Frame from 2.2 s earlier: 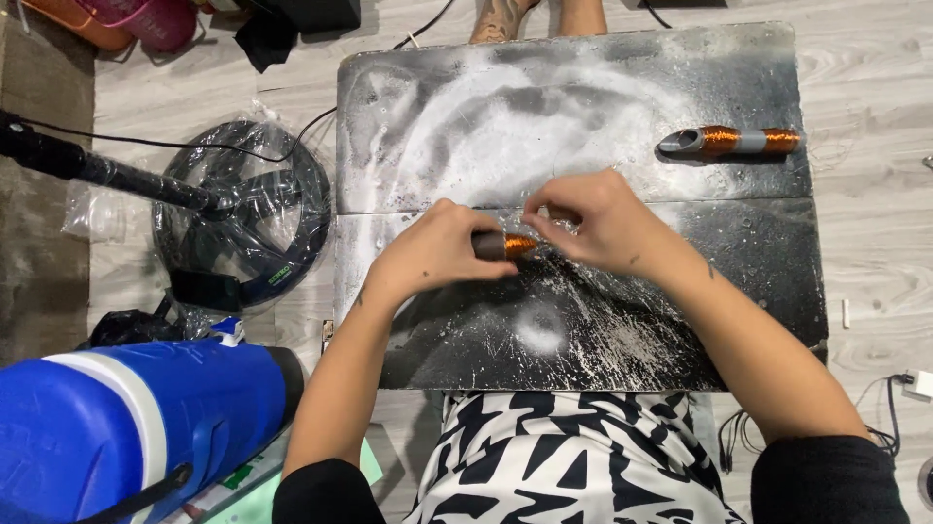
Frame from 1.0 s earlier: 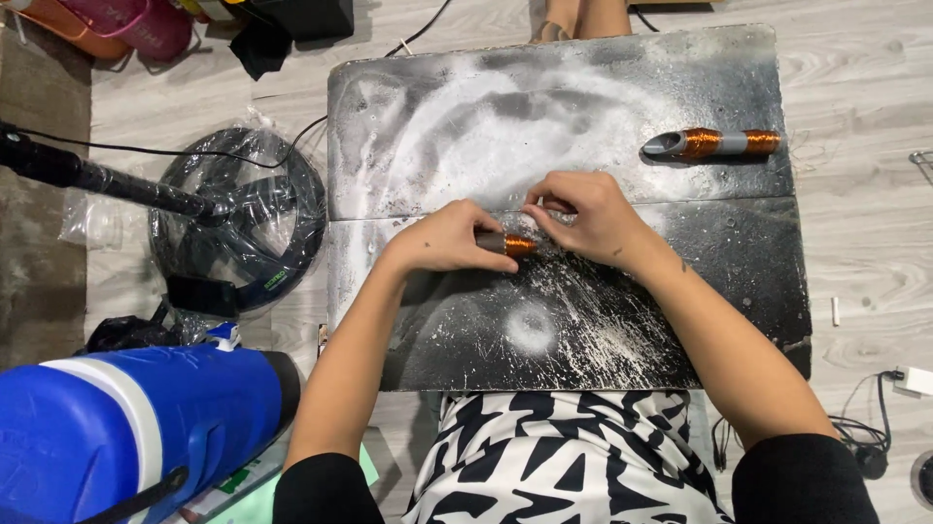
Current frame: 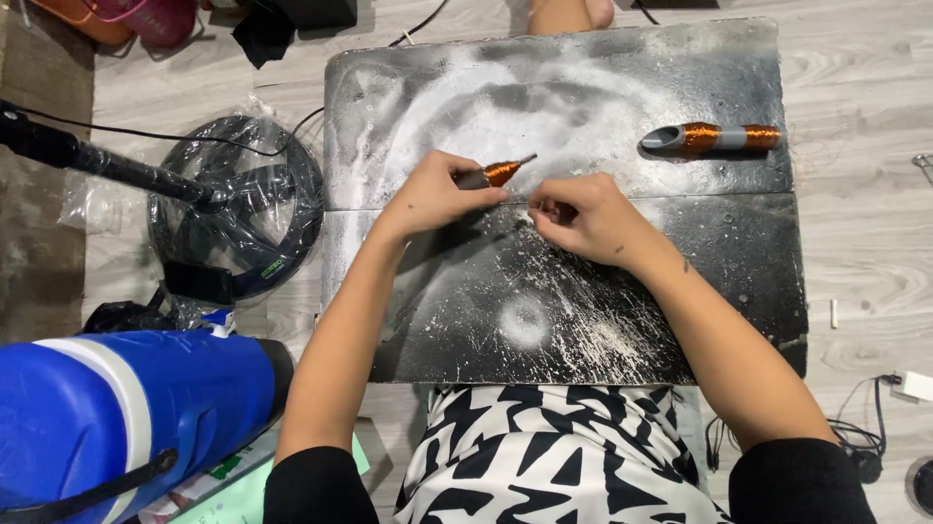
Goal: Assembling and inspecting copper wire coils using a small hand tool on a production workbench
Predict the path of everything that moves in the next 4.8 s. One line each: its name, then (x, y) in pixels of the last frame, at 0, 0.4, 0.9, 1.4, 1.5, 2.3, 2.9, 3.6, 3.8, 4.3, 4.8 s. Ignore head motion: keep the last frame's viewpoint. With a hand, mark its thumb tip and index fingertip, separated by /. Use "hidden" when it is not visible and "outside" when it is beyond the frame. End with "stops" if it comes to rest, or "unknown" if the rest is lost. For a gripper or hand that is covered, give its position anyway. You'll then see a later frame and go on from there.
dark tapered core wound with copper wire: (483, 178) (502, 232) (498, 240) (495, 229) (499, 245) (492, 229) (502, 245) (504, 244) (493, 200) (506, 242) (479, 187)
left hand: (498, 199)/(485, 199) (519, 253)/(505, 251) (505, 263)/(502, 250) (507, 253)/(506, 236) (508, 267)/(501, 254) (511, 250)/(503, 243) (508, 267)/(497, 259) (514, 264)/(502, 253) (510, 223)/(498, 212) (510, 263)/(505, 246) (490, 212)/(476, 178)
right hand: (531, 216)/(528, 212) (537, 198)/(534, 199) (532, 203)/(524, 201) (526, 206)/(516, 199) (524, 203)/(517, 201) (518, 225)/(511, 226) (524, 212)/(519, 210) (526, 208)/(521, 207) (523, 227)/(518, 223) (522, 213)/(519, 212) (523, 215)/(516, 209)

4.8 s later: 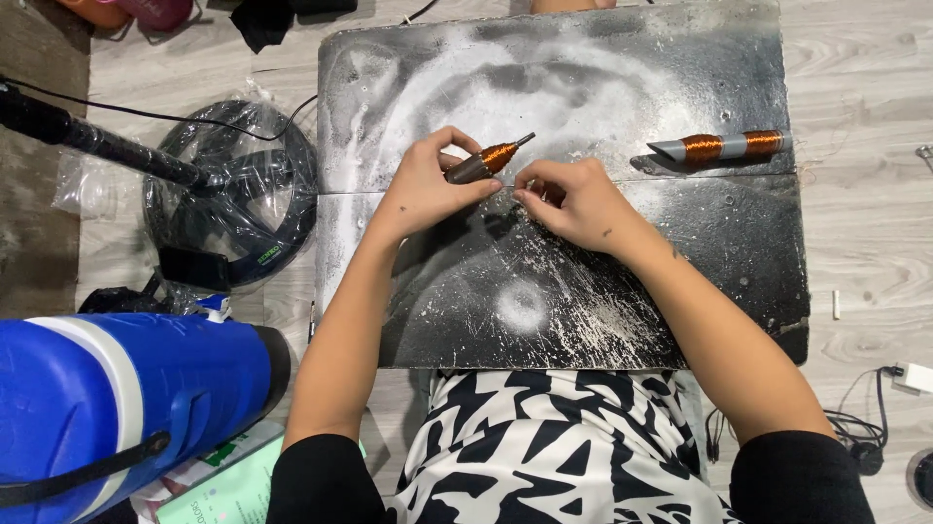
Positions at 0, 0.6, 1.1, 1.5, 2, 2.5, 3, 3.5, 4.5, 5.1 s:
dark tapered core wound with copper wire: (478, 166) (516, 214) (497, 180) (509, 223) (505, 189) (497, 170) (514, 229) (503, 177) (156, 48) (304, 110)
gray pipe spool of copper wire: (717, 147) (717, 147) (717, 147) (717, 147) (717, 147) (717, 147) (717, 147) (717, 147) (664, 146) (685, 145)
left hand: (489, 192)/(476, 158) (512, 219)/(508, 202) (495, 188)/(491, 165) (501, 225)/(503, 210) (506, 199)/(498, 183) (495, 177)/(489, 159) (507, 233)/(511, 216) (517, 184)/(507, 176) (171, 43)/(192, 74) (343, 120)/(328, 91)
right hand: (523, 195)/(515, 188) (528, 190)/(523, 189) (521, 187)/(516, 191) (531, 182)/(524, 180) (525, 199)/(522, 198) (527, 188)/(524, 183) (538, 185)/(532, 183) (528, 202)/(523, 197) (669, 163)/(656, 127) (651, 120)/(637, 62)

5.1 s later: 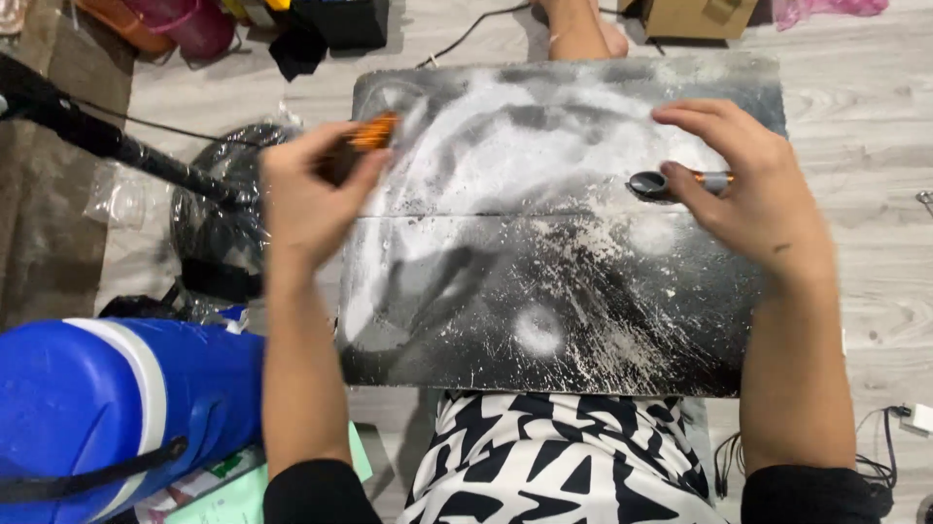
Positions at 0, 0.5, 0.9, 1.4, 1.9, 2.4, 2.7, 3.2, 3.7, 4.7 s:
dark tapered core wound with copper wire: (354, 146) (497, 183) (531, 240) (513, 192) (536, 265) (510, 195) (523, 222) (518, 208) (525, 258) (518, 204)
left hand: (389, 155)/(376, 130) (517, 193)/(519, 167) (528, 249)/(520, 224) (512, 196)/(499, 175) (530, 263)/(526, 239) (507, 197)/(506, 177) (512, 227)/(521, 207) (512, 213)/(512, 200) (517, 256)/(523, 246) (514, 209)/(515, 196)
right hand: (667, 166)/(655, 115) (537, 200)/(531, 197) (554, 213)/(545, 213) (545, 215)/(538, 211) (556, 209)/(551, 210) (547, 227)/(542, 225) (544, 217)/(532, 211) (540, 228)/(532, 228) (548, 212)/(542, 213) (542, 225)/(537, 219)

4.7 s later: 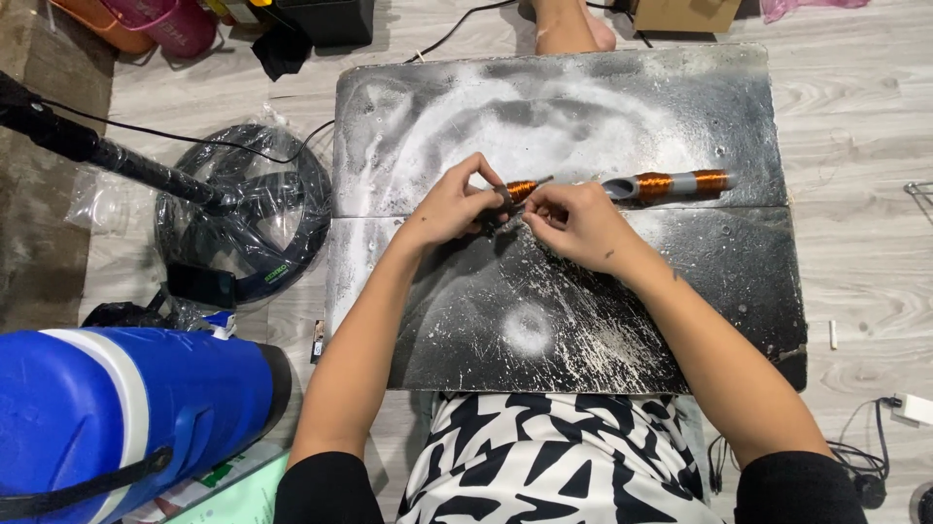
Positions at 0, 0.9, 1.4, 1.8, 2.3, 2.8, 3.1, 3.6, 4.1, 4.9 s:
dark tapered core wound with copper wire: (506, 196) (513, 205) (493, 178) (442, 150) (110, 62) (255, 142) (469, 168) (516, 223) (502, 190) (513, 241)
gray pipe spool of copper wire: (666, 185) (666, 185) (581, 194) (618, 196) (664, 178) (668, 177) (677, 191) stops
left hand: (501, 201)/(502, 188) (504, 208)/(508, 195) (514, 193)/(511, 183) (477, 165)/(467, 161) (143, 42)/(150, 85) (304, 161)/(288, 130) (497, 183)/(496, 147) (512, 236)/(514, 199) (501, 197)/(488, 176) (511, 242)/(496, 236)
right hand: (529, 217)/(524, 211) (532, 219)/(527, 215) (555, 205)/(550, 175) (606, 217)/(599, 180) (670, 194)/(649, 165) (649, 210)/(659, 127) (521, 219)/(505, 188) (526, 200)/(523, 199) (527, 213)/(522, 209) (526, 213)/(523, 213)

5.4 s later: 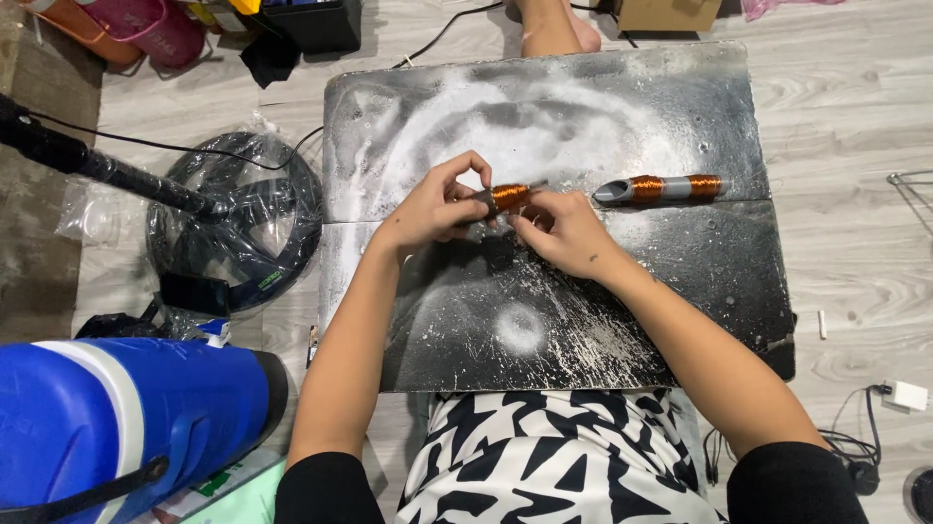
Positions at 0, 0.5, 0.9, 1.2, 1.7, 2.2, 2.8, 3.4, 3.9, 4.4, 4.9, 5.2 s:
dark tapered core wound with copper wire: (491, 201) (507, 232) (486, 209) (498, 251) (496, 207) (483, 175) (478, 169) (494, 175) (480, 163) (481, 169) (485, 167) (501, 220)
left hand: (489, 208)/(492, 185) (502, 240)/(501, 225) (486, 218)/(484, 193) (488, 255)/(491, 239) (507, 200)/(504, 207) (501, 175)/(498, 174) (499, 173)/(489, 162) (514, 183)/(498, 167) (503, 167)/(486, 150) (504, 181)/(489, 155) (504, 173)/(494, 154) (515, 240)/(513, 210)
right hand: (516, 219)/(511, 216) (525, 210)/(518, 208) (514, 218)/(503, 207) (515, 224)/(507, 218) (510, 216)/(507, 209) (579, 168)/(555, 143) (549, 179)/(543, 159) (545, 189)/(545, 163) (528, 206)/(525, 192) (544, 185)/(537, 177) (532, 186)/(531, 188) (532, 199)/(527, 199)

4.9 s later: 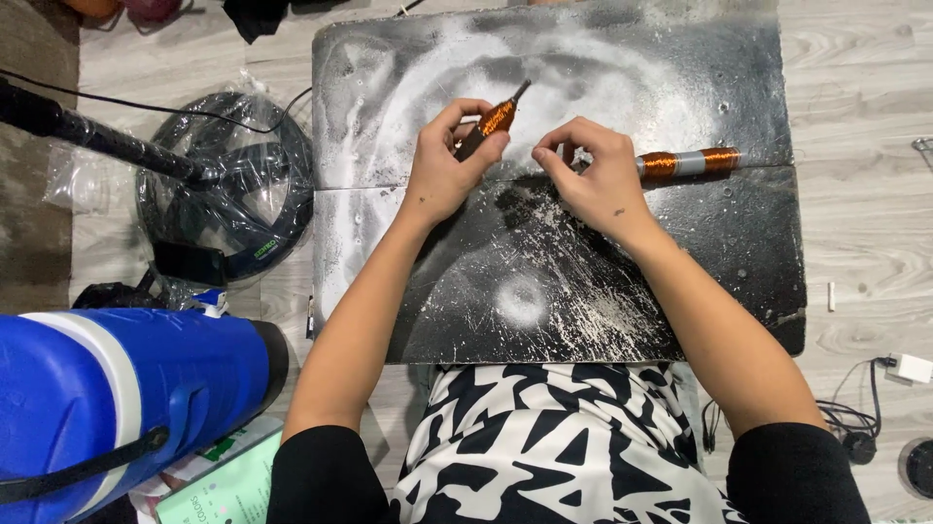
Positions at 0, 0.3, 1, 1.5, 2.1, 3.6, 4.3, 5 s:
dark tapered core wound with copper wire: (485, 130) (503, 187) (502, 151) (485, 142) (487, 149) (478, 148) (492, 151) (502, 156)
left hand: (506, 136)/(496, 115) (517, 209)/(515, 177) (515, 146)/(524, 136) (508, 140)/(509, 126) (514, 147)/(515, 137) (503, 138)/(503, 131) (523, 155)/(520, 147) (532, 163)/(528, 154)
right hand: (536, 150)/(536, 153) (536, 165)/(531, 165) (547, 157)/(539, 152) (545, 156)/(541, 153) (547, 160)/(545, 160) (564, 155)/(566, 158) (543, 158)/(544, 161) (538, 160)/(539, 158)

